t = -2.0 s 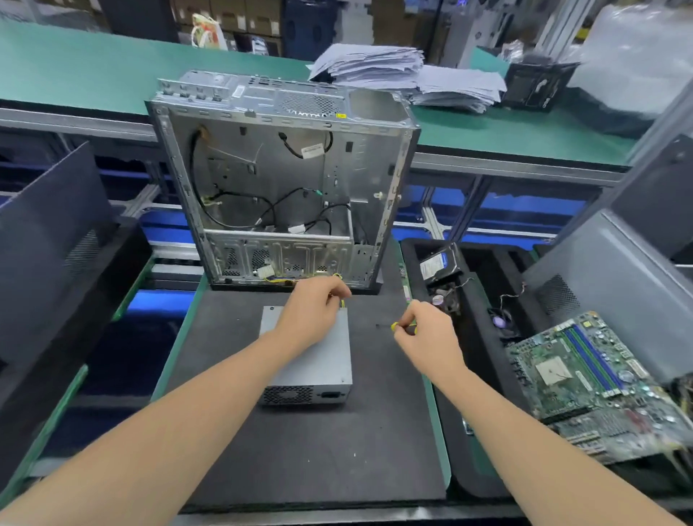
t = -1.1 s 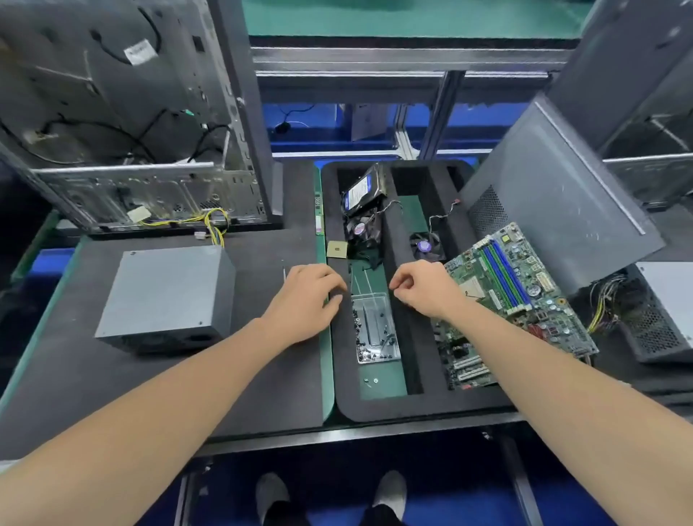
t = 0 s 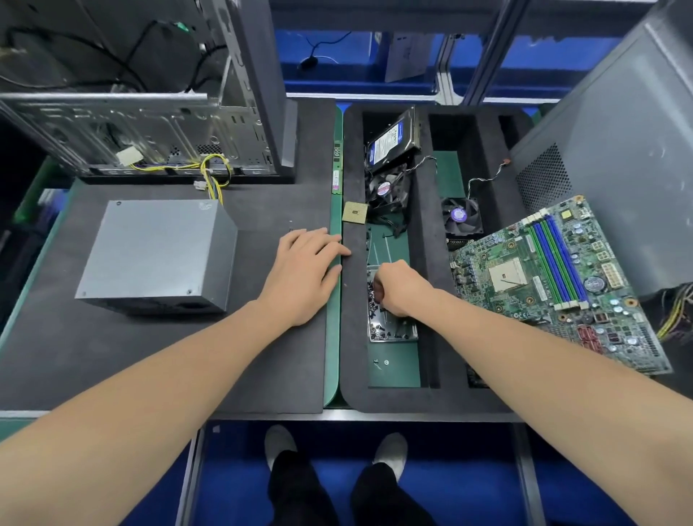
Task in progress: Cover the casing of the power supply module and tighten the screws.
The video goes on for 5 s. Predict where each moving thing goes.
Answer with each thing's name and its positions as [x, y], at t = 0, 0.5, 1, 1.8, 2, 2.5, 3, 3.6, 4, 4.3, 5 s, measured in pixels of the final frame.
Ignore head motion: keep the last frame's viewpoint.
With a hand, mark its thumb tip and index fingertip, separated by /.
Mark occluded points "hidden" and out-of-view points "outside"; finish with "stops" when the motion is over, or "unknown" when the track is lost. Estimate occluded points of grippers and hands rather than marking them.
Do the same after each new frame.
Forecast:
yellow-handled screwdriver: [294, 287] [294, 287] [294, 287] [294, 287] [293, 284] [240, 171] [234, 170] [236, 161] [231, 151] [208, 115] [175, 129]
small screw: hidden hidden [308, 210] [246, 178] [232, 171] [196, 152] [179, 149] [181, 150] [193, 155] [201, 164] [209, 199]
left hand: [335, 266]/[344, 253] [335, 264]/[345, 252] [301, 203]/[310, 217] [179, 186]/[188, 200] [182, 172]/[185, 181] [181, 164]/[189, 156] [172, 157]/[180, 151] [172, 155]/[181, 152] [180, 162]/[187, 157] [194, 172]/[198, 166] [205, 202]/[203, 195]
right hand: [391, 294]/[386, 295] [384, 293]/[387, 295] [316, 217]/[320, 220] [221, 195]/[244, 206] [272, 288]/[303, 286] [235, 180]/[232, 177] [232, 173]/[228, 174] [233, 160]/[227, 164] [225, 147]/[228, 146] [196, 96]/[200, 104] [139, 115]/[163, 122]

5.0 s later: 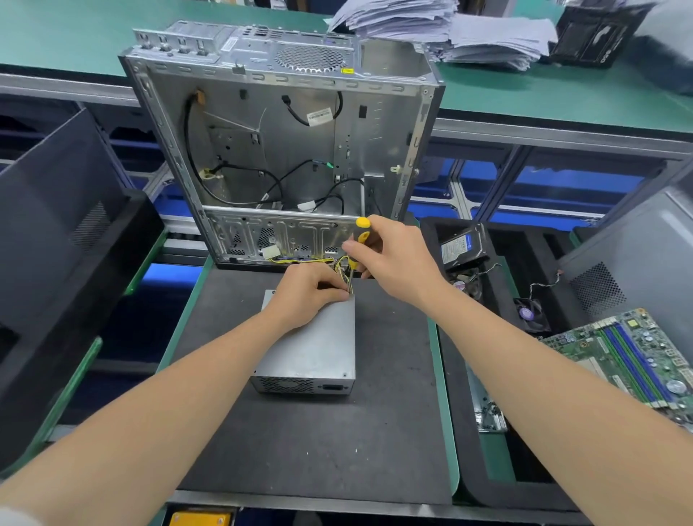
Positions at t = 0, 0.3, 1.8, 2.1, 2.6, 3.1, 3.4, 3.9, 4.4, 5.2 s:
yellow-handled screwdriver: [358, 247] [356, 246] [352, 265] [349, 259] [347, 258] [357, 260] [353, 255] [349, 257] stops
right hand: [346, 239]/[357, 243] [345, 242]/[356, 246] [341, 230]/[367, 240] [352, 257]/[343, 261] [354, 258]/[345, 262] [341, 233]/[373, 247] [353, 255]/[350, 250] [356, 257]/[346, 258] [328, 240]/[367, 247] [360, 258]/[349, 259]

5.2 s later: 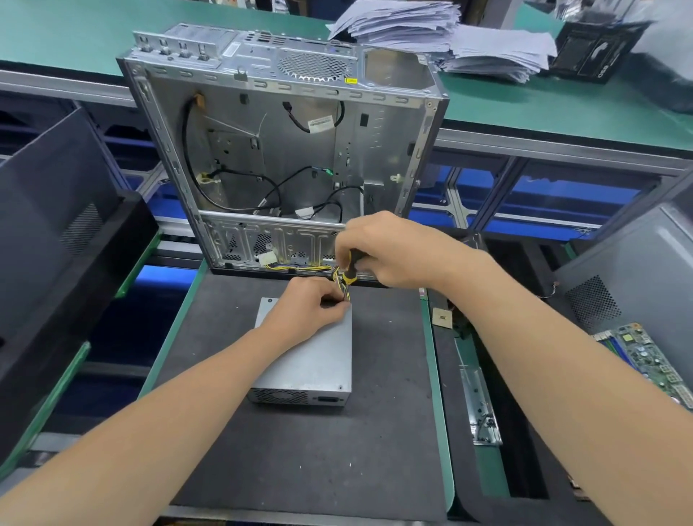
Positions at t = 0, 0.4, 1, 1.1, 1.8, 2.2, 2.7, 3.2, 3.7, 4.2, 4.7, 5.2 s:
yellow-handled screwdriver: [350, 273] [351, 274] [350, 280] [346, 280] [358, 270] [433, 323] [413, 391] [427, 373] stops
left hand: [343, 304]/[343, 304] [344, 304]/[344, 303] [343, 305]/[343, 302] [343, 305]/[343, 305] [342, 306]/[346, 303] [382, 291]/[389, 287] [376, 345]/[396, 359] [451, 370]/[451, 369] [447, 372]/[446, 371] [448, 372]/[446, 371] [448, 372]/[449, 370] [414, 320]/[417, 328]
right hand: [359, 268]/[348, 270] [325, 242]/[370, 256] [316, 240]/[367, 255] [331, 265]/[341, 261] [348, 266]/[350, 261] [434, 329]/[439, 326] [398, 383]/[414, 389] [486, 401]/[479, 400] [472, 410]/[474, 409] [483, 429]/[469, 414] [482, 387]/[489, 395] [419, 318]/[419, 321]

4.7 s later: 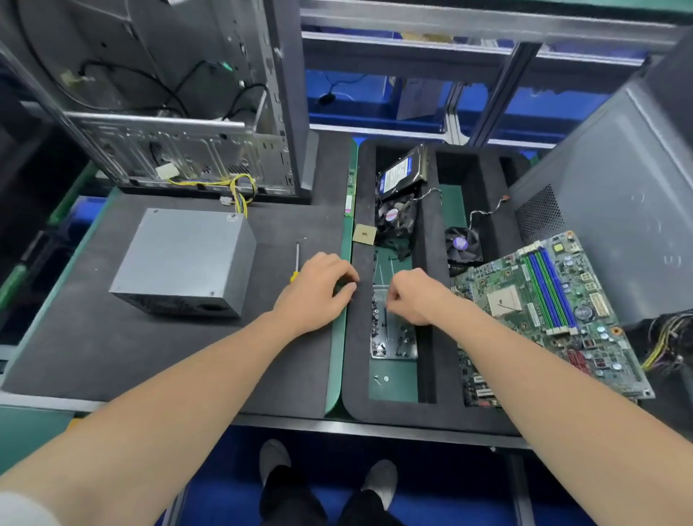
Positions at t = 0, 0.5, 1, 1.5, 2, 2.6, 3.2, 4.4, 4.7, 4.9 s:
yellow-handled screwdriver: [296, 273] [296, 273] [298, 310] [165, 211] [114, 209] [102, 218] [69, 232] [45, 223] [38, 240] [41, 248]
small screw: hidden [280, 218] [199, 236] [122, 252] [120, 260] [116, 266] [108, 282] hidden hidden hidden
left hand: [352, 285]/[355, 283] [279, 220]/[288, 229] [135, 240]/[139, 242] [117, 258]/[120, 257] [118, 269]/[114, 266] [113, 272]/[111, 273] [109, 288]/[106, 275] [111, 288]/[104, 284] [107, 288]/[98, 280] [114, 286]/[94, 281]
right hand: [396, 301]/[404, 309] [286, 218]/[286, 221] [282, 305]/[301, 270] [156, 213]/[173, 204] [116, 201]/[118, 211] [100, 211]/[102, 220] [58, 230]/[75, 235] [8, 244]/[20, 223] [11, 234]/[41, 219] outside/[53, 213]

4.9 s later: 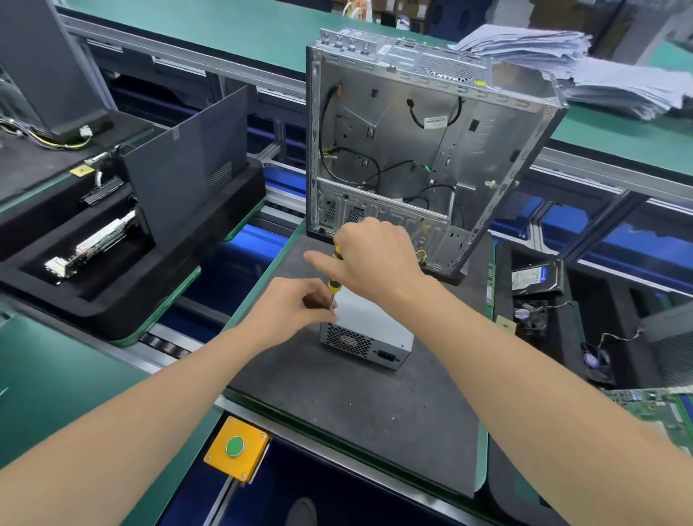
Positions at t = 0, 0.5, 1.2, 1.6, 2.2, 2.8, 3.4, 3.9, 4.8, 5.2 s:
yellow-handled screwdriver: [335, 283] [331, 283] [337, 286] [333, 284] [335, 283] [338, 285] [337, 284] [331, 280] [384, 270] [477, 360]
left hand: [337, 319]/[330, 312] [337, 315]/[333, 309] [337, 317]/[340, 308] [332, 314]/[340, 308] [332, 310]/[341, 304] [339, 314]/[342, 307] [338, 317]/[338, 308] [333, 316]/[337, 305] [359, 284]/[365, 276] [470, 310]/[486, 301]
right hand: [313, 250]/[358, 263] [317, 265]/[351, 268] [321, 251]/[360, 272] [322, 267]/[350, 270] [311, 254]/[355, 264] [307, 246]/[361, 261] [309, 249]/[365, 263] [311, 262]/[352, 263] [398, 269]/[401, 268] [485, 373]/[493, 363]

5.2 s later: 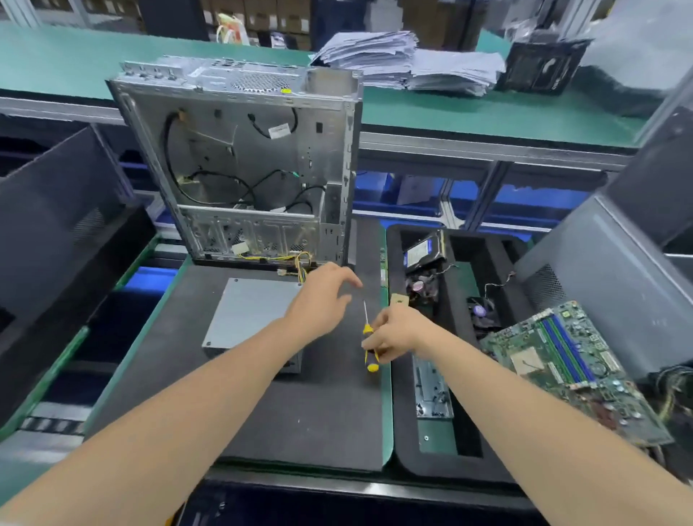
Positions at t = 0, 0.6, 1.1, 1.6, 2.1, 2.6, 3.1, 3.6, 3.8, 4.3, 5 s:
yellow-handled screwdriver: [369, 341] [356, 359] stops
clear plastic screw tray: [432, 388] [432, 388] [432, 388] [432, 388] [432, 388] [432, 388] [429, 382] [427, 366] [427, 367] [427, 364] [434, 370]
left hand: [345, 296]/[358, 284] [364, 321]/[366, 322] [351, 319]/[358, 321] [351, 318]/[357, 324] [352, 319]/[358, 324] [352, 319]/[358, 324] [352, 319]/[358, 324] [353, 319]/[357, 325] [352, 319]/[357, 325] [353, 319]/[358, 325] [374, 302]/[380, 305]
right hand: [372, 351]/[377, 340] [422, 360]/[416, 358] [438, 394]/[437, 392] [439, 398]/[434, 393] [445, 399]/[432, 391] [449, 395]/[432, 393] [451, 397]/[437, 391] [441, 396]/[435, 387] [440, 370]/[432, 371] [416, 379]/[419, 381] [394, 317]/[396, 317]

